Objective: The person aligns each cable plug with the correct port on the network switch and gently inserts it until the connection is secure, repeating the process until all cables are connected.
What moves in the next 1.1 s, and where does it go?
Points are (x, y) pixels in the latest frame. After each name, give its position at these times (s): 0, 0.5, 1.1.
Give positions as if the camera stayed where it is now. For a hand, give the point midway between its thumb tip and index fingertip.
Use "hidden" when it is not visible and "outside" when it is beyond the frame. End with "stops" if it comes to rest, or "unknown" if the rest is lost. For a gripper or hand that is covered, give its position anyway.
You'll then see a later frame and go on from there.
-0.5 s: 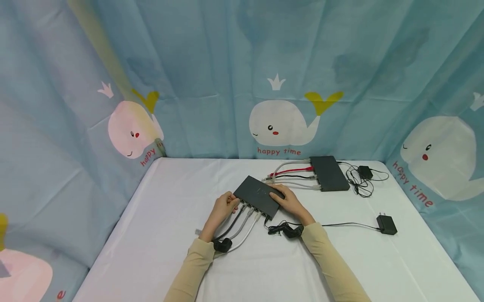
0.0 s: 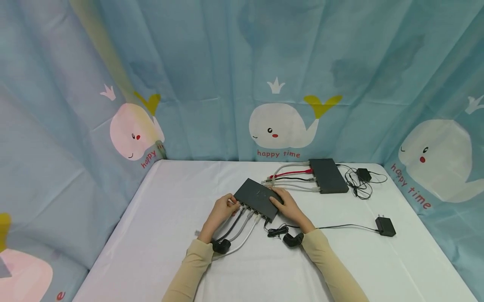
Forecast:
right hand: (266, 194) (267, 210) (272, 207)

